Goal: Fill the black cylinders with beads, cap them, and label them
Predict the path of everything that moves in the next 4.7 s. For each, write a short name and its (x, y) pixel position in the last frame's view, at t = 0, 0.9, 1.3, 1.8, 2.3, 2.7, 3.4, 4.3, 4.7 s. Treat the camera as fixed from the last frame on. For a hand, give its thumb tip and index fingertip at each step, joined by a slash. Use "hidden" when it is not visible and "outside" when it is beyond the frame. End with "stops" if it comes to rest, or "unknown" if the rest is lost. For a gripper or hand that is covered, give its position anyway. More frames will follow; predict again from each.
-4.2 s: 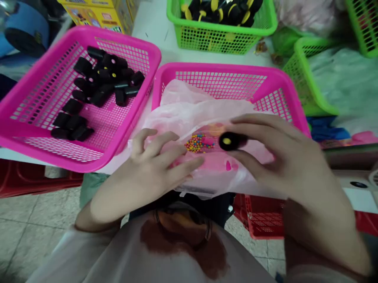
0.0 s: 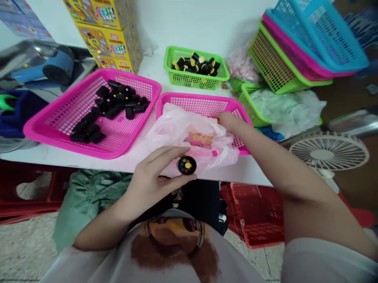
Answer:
black cylinder with yellow center pin: (187, 165) (181, 207) (174, 189) (181, 189) (184, 195) (186, 200) (188, 197) (187, 193) (188, 192)
yellow cap with spoon-shaped tab: hidden hidden (233, 112) (187, 186) (186, 190) (190, 194) (191, 190) (192, 183) (192, 183)
left hand: (191, 174)/(191, 152) (198, 218)/(189, 203) (192, 198)/(177, 184) (196, 201)/(185, 184) (189, 185)/(187, 185) (186, 177)/(188, 172) (191, 169)/(191, 175) (188, 164)/(190, 180) (191, 172)/(195, 188)
right hand: (214, 127)/(214, 125) (210, 126)/(213, 122) (235, 112)/(230, 103) (201, 199)/(191, 204) (197, 204)/(197, 207) (184, 202)/(184, 192) (195, 199)/(187, 185) (185, 200)/(188, 182) (191, 196)/(189, 183)

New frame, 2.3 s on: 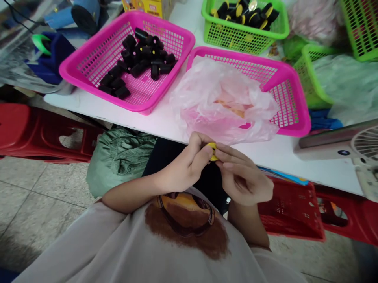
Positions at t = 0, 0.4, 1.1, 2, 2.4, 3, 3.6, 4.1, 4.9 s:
black cylinder with yellow center pin: (210, 156) (209, 163) (211, 161) (211, 156) (212, 157) (219, 165) (220, 165) (214, 163) (228, 176)
yellow cap with spoon-shaped tab: (212, 152) (215, 157) (217, 154) (219, 147) (218, 149) (226, 156) (227, 156) (220, 155) (228, 169)
left hand: (219, 145)/(212, 148) (215, 139)/(213, 139) (220, 132)/(217, 141) (218, 128)/(217, 145) (217, 140)/(221, 153) (231, 145)/(228, 157) (228, 142)/(232, 159) (221, 147)/(222, 157) (246, 192)/(227, 158)
right hand: (219, 169)/(229, 164) (204, 166)/(215, 149) (219, 164)/(216, 145) (208, 163)/(217, 144) (213, 161)/(216, 146) (218, 175)/(221, 151) (211, 176)/(222, 148) (214, 176)/(213, 152) (237, 182)/(229, 170)

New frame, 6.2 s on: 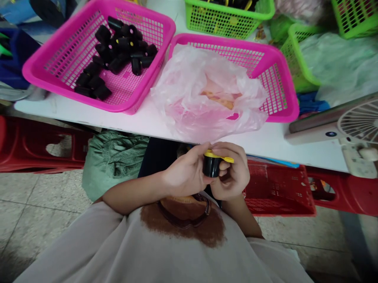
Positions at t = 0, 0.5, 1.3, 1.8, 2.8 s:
black cylinder with yellow center pin: (211, 166) (214, 175) (201, 165) (191, 158) (171, 148)
yellow cap with spoon-shaped tab: (214, 156) (219, 169) (206, 164) (200, 158) (184, 147)
right hand: (207, 170)/(210, 152) (219, 185)/(220, 173) (203, 174)/(206, 148) (191, 169)/(196, 151) (179, 156)/(176, 141)

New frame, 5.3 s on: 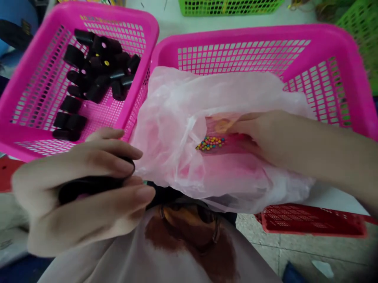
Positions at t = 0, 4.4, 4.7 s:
black cylinder with pink center pin: hidden (134, 171) (184, 173)
small pink scoop cup: hidden (206, 147) (241, 134)

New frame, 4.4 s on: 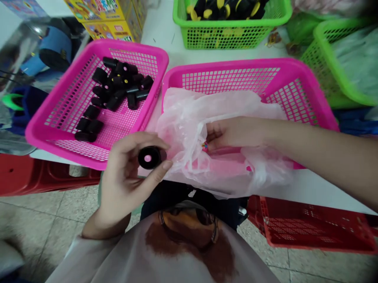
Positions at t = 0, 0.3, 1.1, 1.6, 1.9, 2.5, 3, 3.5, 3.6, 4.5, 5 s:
black cylinder with pink center pin: (151, 157) (192, 148) (219, 127) (219, 126) (220, 126) (220, 127) (201, 137) (187, 204) (183, 214) (205, 247) (206, 253)
small pink scoop cup: (206, 147) (233, 134) (228, 117) (223, 102) (220, 101) (229, 102) hidden hidden hidden hidden hidden
left hand: (169, 164)/(157, 137) (203, 167)/(200, 129) (222, 129)/(225, 90) (223, 136)/(223, 84) (227, 136)/(221, 80) (226, 137)/(218, 78) (222, 149)/(207, 72) (208, 213)/(196, 155) (205, 224)/(188, 170) (207, 278)/(210, 222) (210, 236)/(218, 196)
right hand: (202, 152)/(195, 154) (228, 142)/(221, 137) (244, 114)/(215, 113) (212, 108)/(217, 95) (210, 111)/(218, 91) (222, 108)/(232, 91) (248, 95)/(243, 87) unknown

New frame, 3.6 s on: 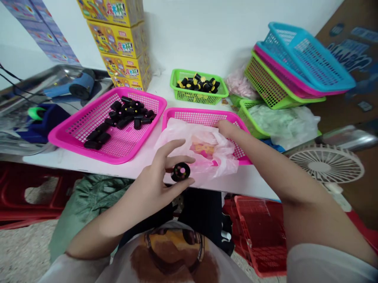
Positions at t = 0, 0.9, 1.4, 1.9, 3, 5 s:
black cylinder with pink center pin: (181, 171) (192, 209) (193, 213) (192, 214) (202, 225) hidden
yellow cap with spoon-shaped tab: hidden (198, 210) (198, 207) (195, 206) (206, 228) hidden
left hand: (192, 181)/(185, 144) (194, 226)/(195, 195) (195, 195)/(200, 182) (195, 193)/(204, 186) (208, 249)/(209, 222) unknown
right hand: (216, 134)/(214, 133) (192, 216)/(194, 201) (183, 227)/(194, 201) (186, 221)/(194, 204) (210, 235)/(202, 199) (213, 148)/(211, 148)

